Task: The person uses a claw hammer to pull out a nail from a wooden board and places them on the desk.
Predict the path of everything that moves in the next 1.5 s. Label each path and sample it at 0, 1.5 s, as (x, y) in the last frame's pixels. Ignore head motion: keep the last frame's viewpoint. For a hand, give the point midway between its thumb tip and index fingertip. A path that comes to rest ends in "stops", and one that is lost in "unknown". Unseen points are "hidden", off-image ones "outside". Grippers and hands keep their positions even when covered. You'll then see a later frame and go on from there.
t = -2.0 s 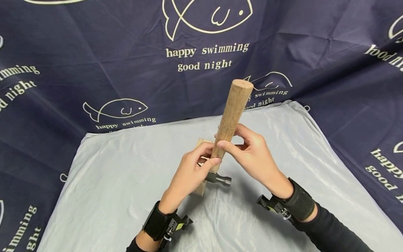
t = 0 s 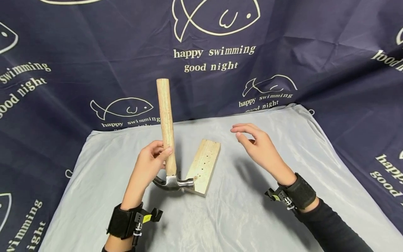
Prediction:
claw hammer with wooden handle: (167, 137) (164, 167)
left hand: (168, 149) (162, 171)
right hand: (232, 133) (241, 134)

